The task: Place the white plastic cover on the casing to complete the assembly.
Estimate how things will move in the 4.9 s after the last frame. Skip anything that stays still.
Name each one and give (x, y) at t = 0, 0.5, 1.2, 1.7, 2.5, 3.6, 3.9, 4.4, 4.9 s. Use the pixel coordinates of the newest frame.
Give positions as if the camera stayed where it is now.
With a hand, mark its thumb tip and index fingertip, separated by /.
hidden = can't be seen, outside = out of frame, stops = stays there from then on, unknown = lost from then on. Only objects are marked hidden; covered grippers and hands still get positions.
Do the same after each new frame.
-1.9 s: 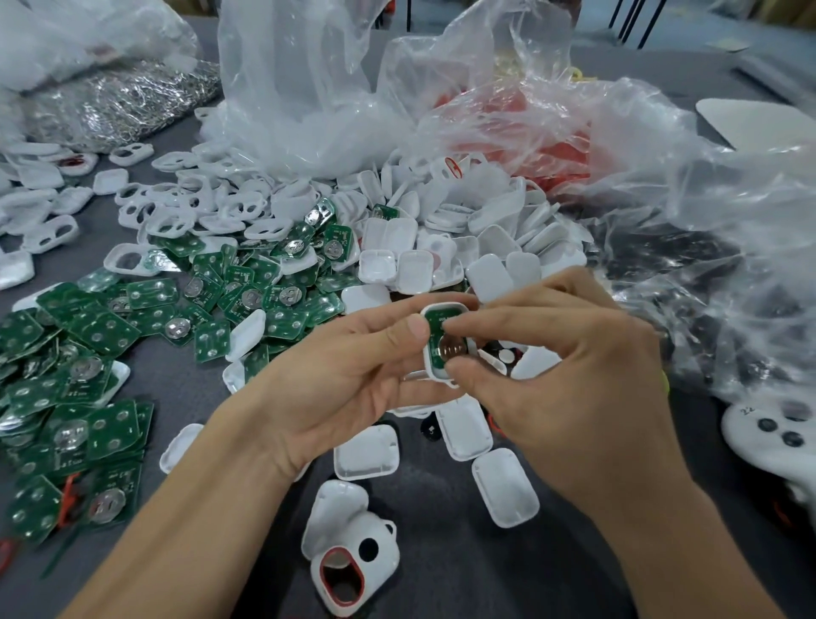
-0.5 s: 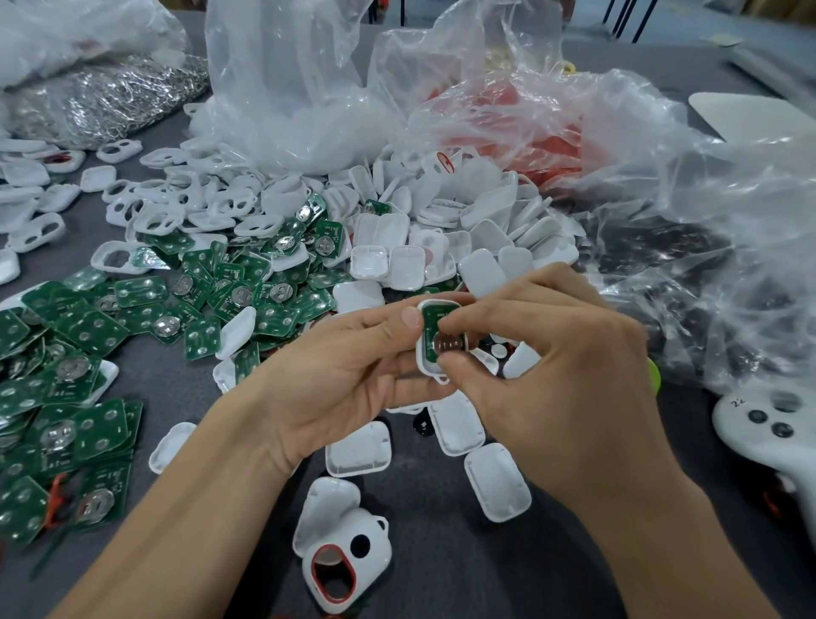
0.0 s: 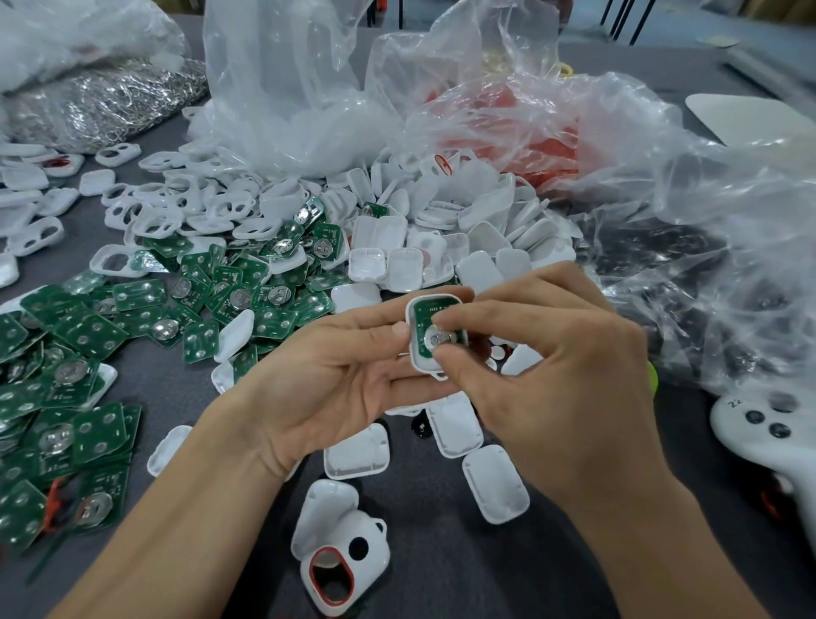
white casing with keyring loop: (432, 334) (432, 334) (418, 310) (398, 295) (402, 298) (409, 304) (410, 310) (428, 326) (421, 326)
green circuit board with coin battery: (433, 329) (434, 329) (419, 305) (398, 290) (401, 294) (408, 300) (412, 304) (428, 321) (423, 326)
white plastic cover: (522, 360) (522, 360) (522, 360) (517, 350) (463, 307) (487, 308) (473, 321) (473, 289) (448, 316)
left hand: (427, 337)/(471, 301) (431, 334)/(469, 304) (413, 314)/(445, 273) (388, 297)/(425, 257) (401, 302)/(425, 256) (399, 302)/(433, 266) (401, 303)/(437, 270) (419, 328)/(451, 282) (423, 344)/(446, 286)
right hand: (442, 343)/(444, 316) (440, 343)/(441, 311) (514, 296)/(497, 275) (489, 341)/(478, 341) (485, 298)/(467, 292) (483, 335)/(478, 259) (468, 343)/(456, 279) (465, 332)/(480, 255) (435, 349)/(439, 273)

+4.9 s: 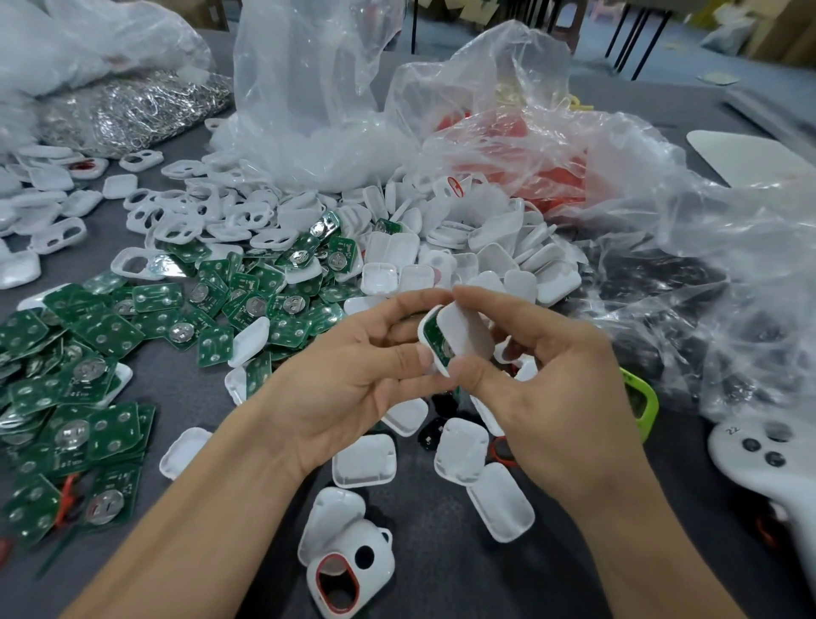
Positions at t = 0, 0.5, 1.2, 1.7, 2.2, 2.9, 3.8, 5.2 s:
white casing with keyring loop: (435, 340) (439, 344) (440, 342) (443, 342) (455, 334) (452, 352) (459, 351) (456, 339)
white plastic cover: (465, 332) (450, 340) (449, 342) (448, 340) (455, 329) (453, 349) (459, 349) (457, 338)
left hand: (436, 357)/(460, 302) (438, 370)/(461, 313) (439, 371)/(450, 313) (442, 363)/(456, 311) (440, 352)/(451, 304) (439, 357)/(453, 320) (449, 341)/(451, 313) (473, 339)/(450, 359)
right hand: (449, 362)/(456, 291) (439, 380)/(447, 321) (448, 367)/(440, 317) (437, 369)/(446, 314) (449, 345)/(454, 316) (456, 355)/(444, 355) (475, 335)/(461, 329) (476, 337)/(459, 320)

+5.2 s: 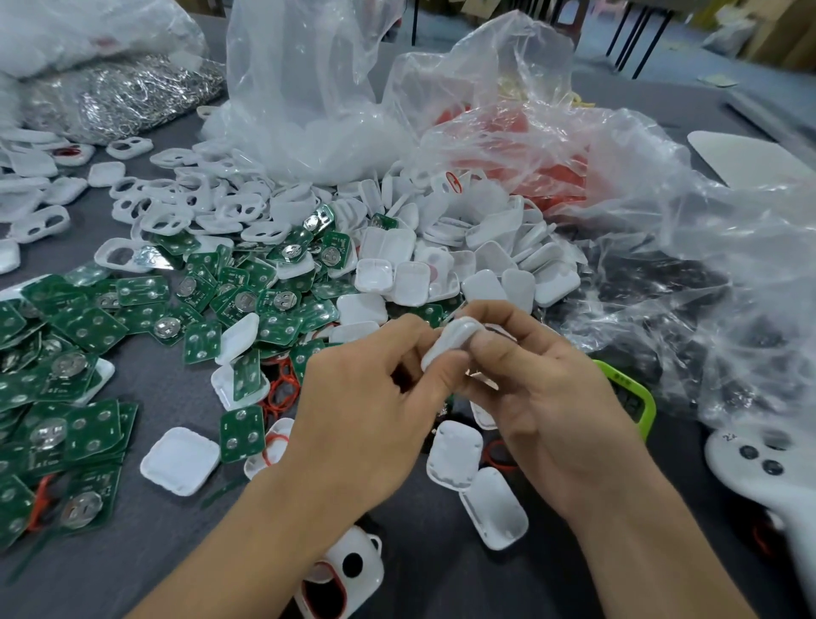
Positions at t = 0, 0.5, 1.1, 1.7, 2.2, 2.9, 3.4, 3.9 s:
white casing with keyring loop: (450, 343) (448, 357) (459, 340) (440, 355) (442, 342) (448, 330) (438, 339) (440, 323)
white plastic cover: (451, 343) (450, 357) (460, 341) (439, 355) (443, 342) (451, 330) (450, 343) (461, 329)
left hand: (468, 343)/(443, 363) (468, 353)/(426, 384) (458, 345)/(443, 328) (452, 355)/(449, 338) (457, 332)/(435, 325) (458, 363)/(450, 328) (441, 368)/(448, 321) (450, 344)/(444, 307)
right hand: (471, 342)/(454, 323) (468, 347)/(446, 333) (469, 334)/(469, 307) (454, 352)/(460, 322) (452, 346)/(454, 319) (446, 355)/(451, 306) (430, 359)/(433, 330) (450, 345)/(448, 298)

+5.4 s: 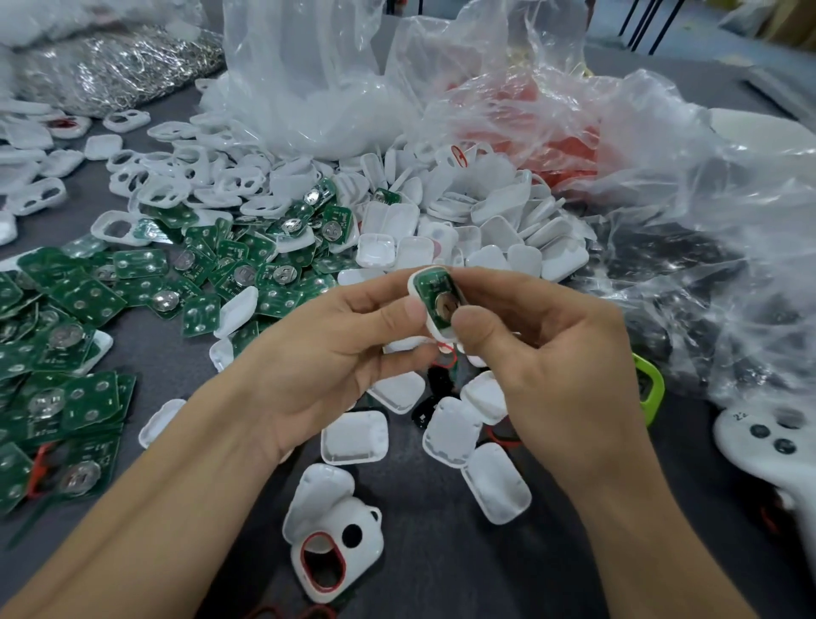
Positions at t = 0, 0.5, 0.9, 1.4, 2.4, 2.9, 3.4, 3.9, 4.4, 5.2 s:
white casing with keyring loop: (435, 304) (444, 330) (440, 338) (439, 347) (445, 357) (449, 349) (455, 340) (448, 323) (456, 341) (458, 350)
green circuit board with coin battery: (437, 297) (447, 324) (502, 275) (478, 312) (449, 355) (451, 345) (453, 335) (448, 316) (456, 337) (455, 350)
left hand: (431, 309)/(454, 285) (430, 326)/(467, 315) (429, 322)/(478, 325) (436, 319)/(478, 336) (444, 328)/(490, 339) (443, 328)/(490, 320) (446, 328)/(490, 307) (444, 320)/(480, 281) (458, 338)/(483, 305) (457, 349)/(483, 318)
right hand: (455, 314)/(450, 271) (447, 348)/(447, 306) (498, 300)/(512, 280) (459, 327)/(479, 279) (459, 326)/(461, 325) (456, 317)/(454, 304) (466, 297)/(474, 273) (459, 311)/(474, 294) (469, 310)/(463, 297) (451, 326)/(450, 311)

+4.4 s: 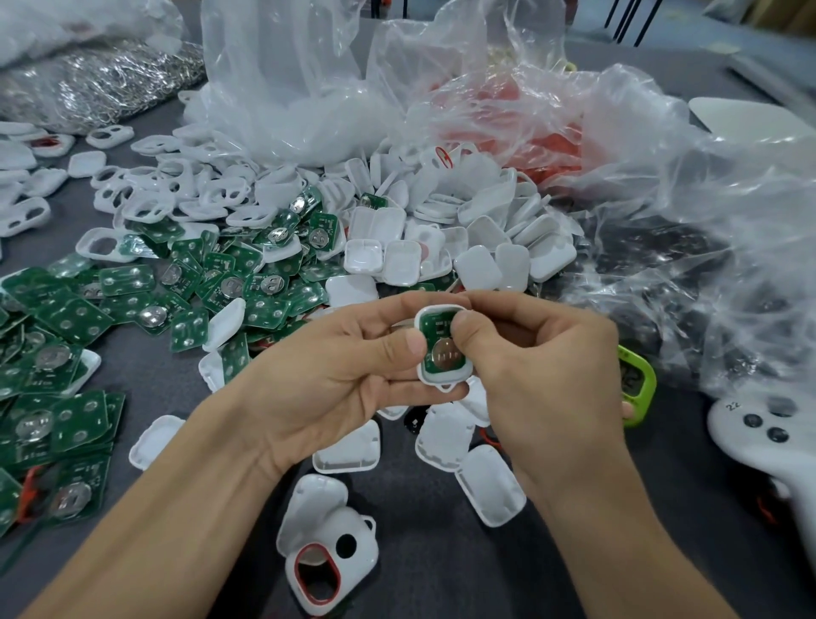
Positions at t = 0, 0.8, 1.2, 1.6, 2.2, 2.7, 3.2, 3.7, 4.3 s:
white casing with keyring loop: (442, 346) (445, 355) (449, 344) (444, 336) (432, 326) (395, 298) (398, 302) (413, 318) (418, 329)
green circuit board with coin battery: (442, 342) (443, 355) (446, 339) (444, 329) (432, 321) (396, 293) (398, 298) (410, 312) hidden
white plastic cover: (481, 345) (481, 345) (481, 345) (481, 345) (481, 345) (469, 342) (481, 293) (439, 307) (426, 328)
left hand: (443, 343)/(469, 308) (443, 354)/(470, 322) (452, 335)/(475, 309) (444, 330)/(473, 287) (432, 341)/(456, 283) (386, 275)/(427, 260) (381, 281)/(430, 269) (400, 300)/(439, 279) (427, 320)/(441, 297)
right hand: (455, 313)/(448, 302) (437, 331)/(437, 316) (436, 315)/(437, 309) (443, 333)/(456, 268) (501, 301)/(487, 255) (471, 353)/(446, 303) (468, 316)/(482, 266) (433, 335)/(439, 268) (425, 354)/(421, 277)

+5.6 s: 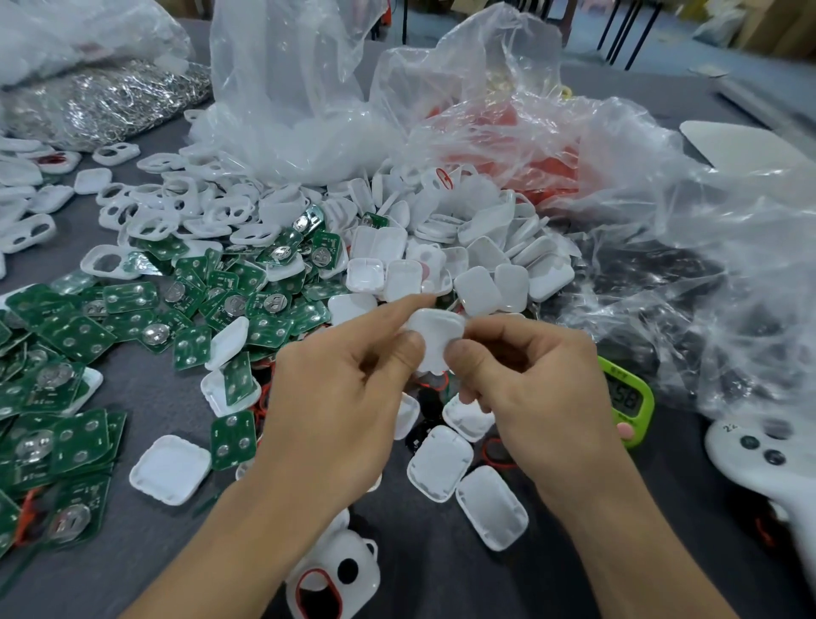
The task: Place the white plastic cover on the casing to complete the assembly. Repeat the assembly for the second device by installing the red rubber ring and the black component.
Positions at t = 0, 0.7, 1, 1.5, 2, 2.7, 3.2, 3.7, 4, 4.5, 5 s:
white casing with keyring loop: (432, 341) (432, 351) (424, 350) (426, 331) (456, 361) (470, 393) hidden hidden hidden hidden hidden
white casing with oval opening: hidden hidden hidden hidden hidden hidden hidden hidden (250, 231) (365, 320) (348, 318)
left hand: (415, 334)/(440, 284) (430, 342)/(428, 295) (423, 333)/(420, 291) (431, 353)/(438, 283) (432, 354)/(454, 323) (364, 299)/(381, 287) (276, 307)/(282, 284) (284, 301)/(315, 281) (275, 293)/(300, 276) (388, 337)/(397, 251) (333, 290)/(348, 278)
right hand: (446, 341)/(442, 345) (448, 342)/(423, 322) (434, 349)/(415, 325) (426, 352)/(416, 319) (454, 339)/(419, 349) (471, 429)/(457, 385) (465, 412)/(464, 401) (324, 244)/(284, 191) (254, 221)/(263, 221) (382, 277)/(373, 291) (382, 325)/(383, 328)

